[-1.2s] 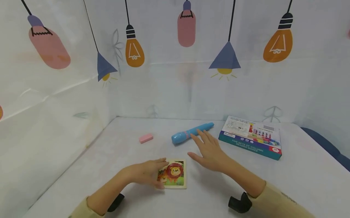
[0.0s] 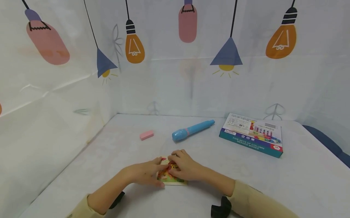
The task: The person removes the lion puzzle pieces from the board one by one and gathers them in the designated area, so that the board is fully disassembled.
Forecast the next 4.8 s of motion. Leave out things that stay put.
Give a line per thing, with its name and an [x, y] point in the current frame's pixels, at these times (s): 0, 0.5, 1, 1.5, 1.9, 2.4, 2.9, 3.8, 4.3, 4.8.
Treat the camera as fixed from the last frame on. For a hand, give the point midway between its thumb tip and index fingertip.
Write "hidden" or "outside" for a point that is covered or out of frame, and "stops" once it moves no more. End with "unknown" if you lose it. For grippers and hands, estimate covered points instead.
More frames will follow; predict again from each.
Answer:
right hand: [168, 167] [166, 168] [166, 167] [166, 167] [165, 165] [164, 167] [165, 166] [164, 163] [164, 160] [169, 162]

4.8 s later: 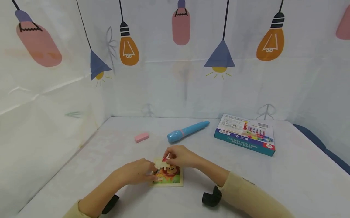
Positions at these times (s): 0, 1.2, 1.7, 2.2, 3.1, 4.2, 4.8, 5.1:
cream puzzle piece with red corner: [166, 159] [194, 163] [196, 165] [196, 165] [196, 165] [196, 169] stops
right hand: [165, 163] [194, 163] [199, 163] [199, 164] [199, 164] [172, 162] [164, 170] [164, 171]

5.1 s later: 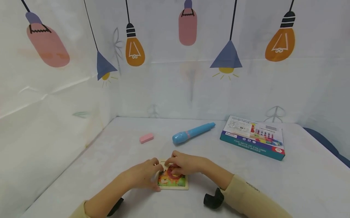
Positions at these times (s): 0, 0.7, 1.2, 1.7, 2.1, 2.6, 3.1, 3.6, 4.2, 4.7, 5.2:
cream puzzle piece with red lion mane: [171, 166] [171, 166] [172, 165] [172, 165] [172, 164] [173, 165] [177, 164] [191, 161] [211, 166] [217, 169] [217, 168]
right hand: [169, 173] [169, 173] [169, 171] [168, 171] [169, 167] [173, 169] [176, 169] [193, 161] [214, 165] [220, 168] [219, 167]

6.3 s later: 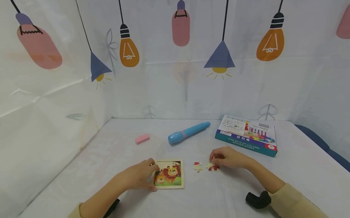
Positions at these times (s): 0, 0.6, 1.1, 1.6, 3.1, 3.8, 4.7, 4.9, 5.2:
right hand: [213, 164] [201, 163] [182, 167] [174, 173] [174, 174] [175, 174] [175, 171] stops

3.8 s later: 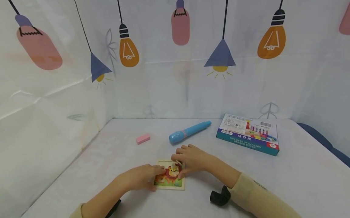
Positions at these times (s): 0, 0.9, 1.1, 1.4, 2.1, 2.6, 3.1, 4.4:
dark green and brown corner puzzle piece: [178, 165] [178, 164] [178, 164] [180, 162] [197, 158] [214, 158] [225, 163] [230, 168]
right hand: [176, 174] [176, 171] [177, 171] [176, 169] [194, 159] [213, 158] [224, 161] [229, 166]

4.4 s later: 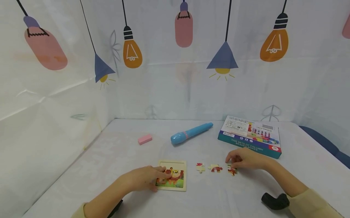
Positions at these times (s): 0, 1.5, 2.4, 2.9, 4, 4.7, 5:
red and green edge puzzle piece: [181, 174] [181, 174] [181, 174] [181, 174] [181, 173] [180, 172] [184, 163]
right hand: [231, 167] [218, 168] [181, 179] [181, 181] [180, 180] [180, 174] [186, 167]

